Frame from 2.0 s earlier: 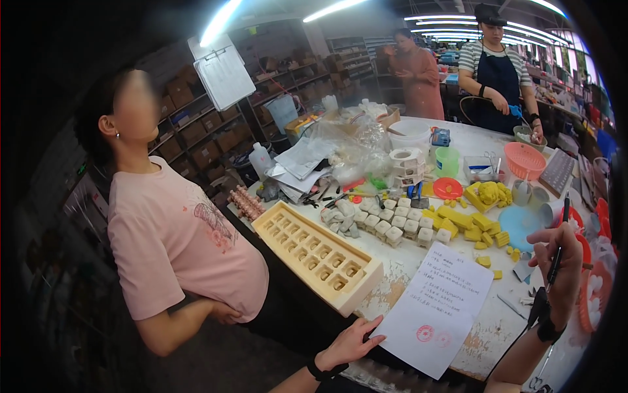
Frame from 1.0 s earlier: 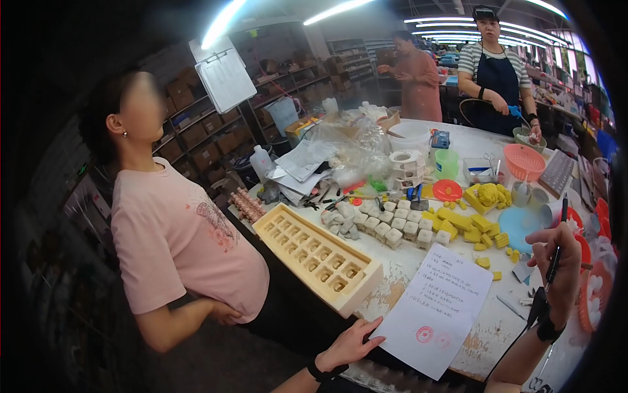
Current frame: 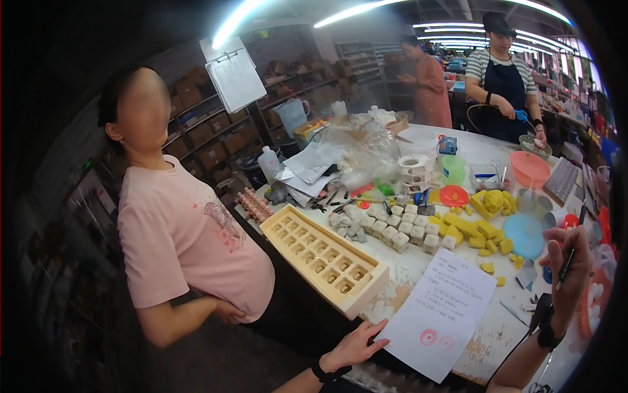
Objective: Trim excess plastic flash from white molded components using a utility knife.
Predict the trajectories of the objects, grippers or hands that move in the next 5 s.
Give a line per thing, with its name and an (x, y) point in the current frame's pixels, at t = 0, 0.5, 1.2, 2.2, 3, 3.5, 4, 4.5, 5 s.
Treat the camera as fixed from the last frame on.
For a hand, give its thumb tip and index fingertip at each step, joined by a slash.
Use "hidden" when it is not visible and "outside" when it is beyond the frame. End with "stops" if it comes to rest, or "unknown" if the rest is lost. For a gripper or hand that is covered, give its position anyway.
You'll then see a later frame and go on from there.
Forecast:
black pen: (571, 252) (574, 255) (583, 262) (587, 252) (585, 255) (586, 255) (586, 254) (587, 256) (592, 253)
left hand: (387, 342)/(386, 320) (388, 342)/(387, 320) (387, 342)/(385, 320) (387, 342)/(385, 320) (388, 342)/(387, 320) (389, 341)/(387, 320) (389, 341)/(388, 319) (345, 331)/(359, 327) (304, 316)/(319, 293)
right hand: (553, 238)/(563, 250) (557, 237)/(565, 249) (567, 239)/(574, 256) (571, 238)/(581, 247) (572, 233)/(579, 247) (572, 233)/(579, 247) (573, 233)/(579, 247) (570, 232)/(575, 246) (579, 246)/(577, 231)

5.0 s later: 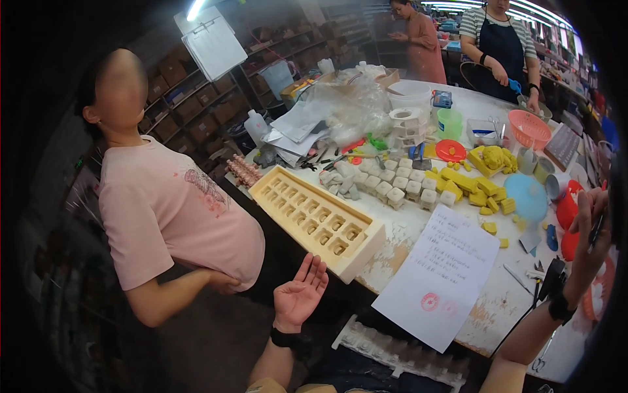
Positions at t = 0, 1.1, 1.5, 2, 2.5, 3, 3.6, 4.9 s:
black pen: (599, 224) (596, 223) (595, 223) (590, 220) stops
left hand: (297, 282)/(311, 255) (289, 262)/(318, 255) (293, 261)/(319, 257) (285, 261)/(315, 256) (270, 268)/(284, 283) (286, 269)/(313, 285) (285, 267)/(334, 262) (288, 264)/(336, 262)
right hand: (585, 214)/(583, 197) (583, 194)/(587, 211) (581, 193)/(586, 210) (580, 193)/(585, 207) (577, 191)/(581, 207) stops

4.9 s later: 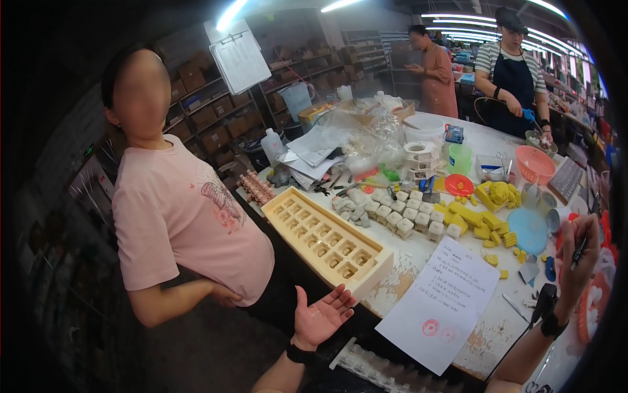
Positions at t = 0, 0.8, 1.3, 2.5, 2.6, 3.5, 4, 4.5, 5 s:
black pen: (580, 248) (581, 248) (581, 248) (581, 246) (581, 246) (574, 250) (433, 293) (423, 296) (425, 290)
left hand: (295, 285)/(342, 287) (269, 265)/(314, 255) (282, 263)/(321, 254) unknown
right hand: (569, 222)/(574, 236) (571, 222)/(576, 236) (571, 222)/(576, 236) (568, 221)/(574, 235) (568, 221)/(574, 235) (557, 235)/(561, 248) (409, 319)/(415, 291) (398, 322)/(402, 305) (408, 295)/(407, 294)

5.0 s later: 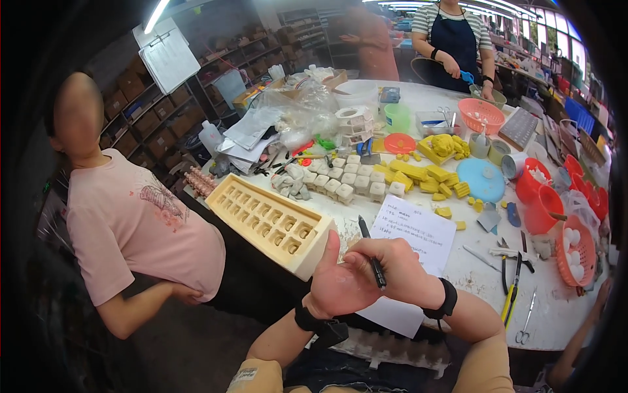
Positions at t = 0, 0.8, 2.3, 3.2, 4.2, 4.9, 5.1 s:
black pen: (371, 252) (428, 187) (542, 228) (349, 262) (362, 251) (390, 246) (441, 220)
gray clay lump: (543, 246) (543, 246) (529, 213) (331, 279) (337, 260) (354, 251) (400, 216)
left hand: (330, 229)/(398, 242) (272, 263)/(335, 269) (268, 249)/(334, 252) (306, 234)/(376, 246) (304, 235)/(372, 239) (271, 267)/(344, 272) (264, 268)/(330, 271)
right hand: (353, 259)/(353, 258) (414, 194)/(420, 187) (528, 226)/(532, 217) (347, 288)/(341, 280) (337, 273)/(345, 256) (361, 275)/(368, 257) (399, 244)/(417, 223)

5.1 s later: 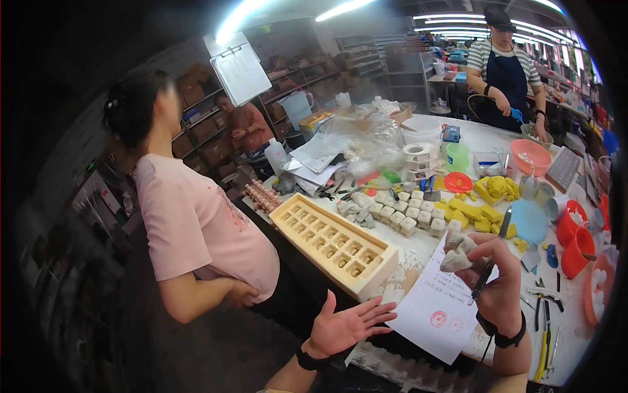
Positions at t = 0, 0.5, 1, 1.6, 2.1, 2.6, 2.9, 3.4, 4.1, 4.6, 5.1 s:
black pen: (492, 256) (583, 242) (586, 233) (590, 232) (593, 227) (589, 238) (586, 235) (587, 231) (586, 229) (586, 228) (579, 227)
gray clay lump: (457, 252) (565, 213) (570, 208) (570, 207) (571, 204) (578, 212) (574, 209) (573, 210) (573, 210) (573, 212) (568, 218)
left hand: (328, 288)/(386, 297) (335, 293)/(386, 300) (329, 294)/(379, 301) outside/(410, 364) (315, 385)/(411, 367) (366, 331)/(400, 321) (364, 317)/(373, 315) stops
right hand: (456, 276)/(472, 258) (571, 222)/(574, 219) (574, 216)/(580, 211) (575, 214)/(581, 209) (577, 211)/(582, 204) (577, 219)/(584, 217) (574, 215)/(582, 213) (572, 217)/(579, 217) (572, 216)/(580, 217) (575, 217)/(580, 216) (570, 226)/(577, 222)

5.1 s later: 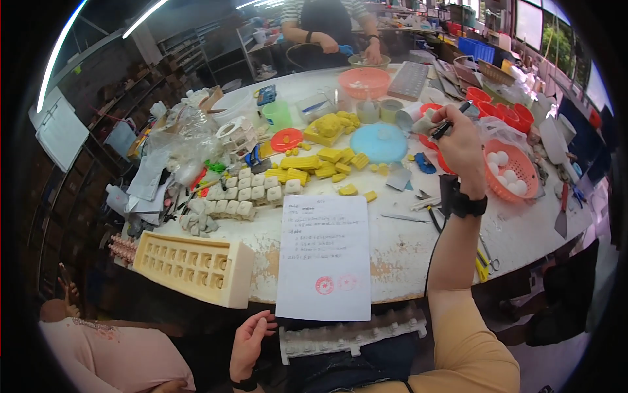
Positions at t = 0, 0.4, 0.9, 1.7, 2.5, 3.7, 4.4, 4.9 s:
black pen: (444, 126) (462, 129) (463, 123) (458, 120) stops
gray clay lump: (425, 123) (442, 123) (427, 181) stops
right hand: (432, 129)/(440, 122) (449, 131)/(457, 124) (446, 120)/(456, 117) (441, 119)/(449, 114) (438, 119)/(446, 113) stops

